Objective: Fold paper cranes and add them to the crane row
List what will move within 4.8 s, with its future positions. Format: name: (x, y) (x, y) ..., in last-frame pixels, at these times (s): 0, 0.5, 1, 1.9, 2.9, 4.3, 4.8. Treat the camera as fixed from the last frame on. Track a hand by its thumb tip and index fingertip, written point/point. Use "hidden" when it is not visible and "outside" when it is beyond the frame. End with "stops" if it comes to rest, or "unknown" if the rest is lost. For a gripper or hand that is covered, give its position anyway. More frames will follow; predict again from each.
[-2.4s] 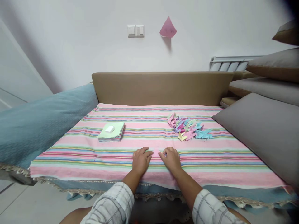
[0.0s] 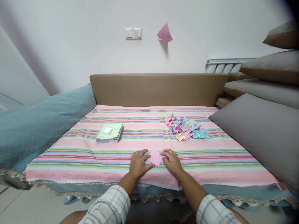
left hand: (153, 164)/(152, 157) (151, 162)/(150, 153) (150, 161)/(150, 154) (145, 157)/(145, 158) (146, 158)/(149, 155) (155, 165)/(151, 153) (141, 157)/(143, 149)
right hand: (165, 158)/(160, 154) (164, 157)/(160, 154) (161, 158)/(160, 154) (163, 158)/(161, 155) (156, 153)/(159, 158) (158, 151)/(163, 160) (159, 152)/(165, 160)

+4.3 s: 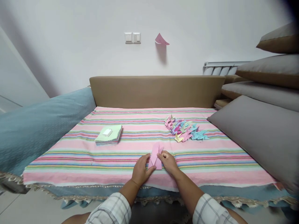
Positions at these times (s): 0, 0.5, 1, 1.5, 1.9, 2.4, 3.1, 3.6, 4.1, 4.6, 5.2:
pink origami paper sheet: (156, 157) (153, 155) (156, 156) (155, 157) (154, 157) (153, 152) stops
left hand: (154, 167)/(151, 155) (141, 159)/(143, 151) (152, 174)/(151, 160) (145, 164)/(148, 159) (139, 159)/(143, 157) (141, 155)/(139, 157) (146, 159)/(149, 154) (163, 177)/(163, 160) (157, 175)/(155, 157) (145, 167)/(142, 156) (139, 157)/(139, 154)
right hand: (157, 153)/(162, 161) (158, 154)/(164, 162) (165, 157)/(168, 156) (172, 158)/(164, 151) (171, 158)/(164, 154) (166, 154)/(166, 157) (166, 154)/(169, 158) (166, 154)/(169, 157) (166, 154)/(169, 158) (166, 155)/(169, 158) (165, 155)/(166, 155)

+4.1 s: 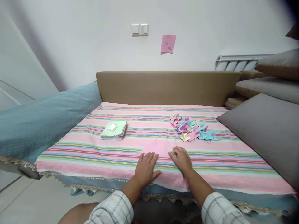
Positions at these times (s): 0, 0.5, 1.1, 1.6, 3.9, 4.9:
left hand: (161, 173)/(159, 155) (148, 164)/(146, 152) (143, 154)/(143, 150) (140, 156)/(144, 154) (150, 151)/(147, 143) (154, 160)/(153, 154)
right hand: (170, 153)/(174, 156) (170, 153)/(174, 157) (170, 153)/(171, 154) (171, 155)/(170, 154) (161, 156)/(158, 151) (161, 156)/(159, 151)

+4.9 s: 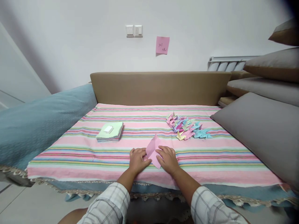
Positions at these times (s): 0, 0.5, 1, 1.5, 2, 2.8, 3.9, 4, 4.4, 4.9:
pink origami paper sheet: (153, 151) (156, 153) (157, 153) (158, 153) (158, 151) (157, 151) (157, 152) (157, 153) (157, 155) (158, 156)
right hand: (158, 156)/(155, 151) (158, 155)/(156, 152) (161, 155)/(158, 153) (161, 156)/(157, 154) (159, 157)/(155, 155) (157, 160)/(155, 158) (157, 160)/(155, 159) (157, 160)/(156, 159) (158, 160)/(158, 161) (168, 153)/(166, 152)

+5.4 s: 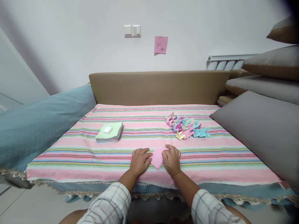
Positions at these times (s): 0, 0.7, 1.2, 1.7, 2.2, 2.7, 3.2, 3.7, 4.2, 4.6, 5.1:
left hand: (150, 158)/(153, 155) (151, 159)/(155, 152) (156, 169)/(155, 160) (154, 161)/(155, 161) (149, 159)/(153, 155) (151, 163)/(153, 153) (154, 163)/(154, 154) (154, 159)/(154, 154) (151, 154)/(149, 158) stops
right hand: (165, 152)/(163, 154) (164, 152)/(162, 153) (164, 151)/(162, 153) (164, 151)/(161, 152) (171, 148)/(169, 144) (173, 146)/(171, 143) (170, 149)/(169, 144) (167, 149)/(169, 143) (165, 151)/(165, 147) (165, 150)/(161, 148) (170, 148)/(164, 143)

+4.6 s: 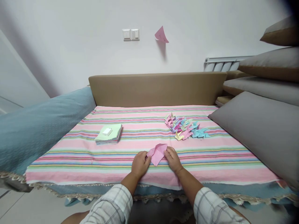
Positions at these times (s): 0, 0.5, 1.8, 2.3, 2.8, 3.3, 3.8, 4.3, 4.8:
left hand: (150, 156)/(148, 159) (150, 155)/(148, 159) (156, 165)/(156, 155) (158, 169)/(157, 157) (158, 170)/(158, 158) (158, 170)/(158, 158) (157, 172)/(155, 156) (157, 172)/(157, 158) (158, 172)/(157, 158)
right hand: (164, 151)/(160, 149) (169, 148)/(163, 144) (162, 153)/(158, 155) (162, 154)/(158, 153) (160, 151)/(156, 151) (159, 153)/(154, 151) (158, 163)/(155, 163) (162, 153)/(158, 154) (161, 151)/(156, 151)

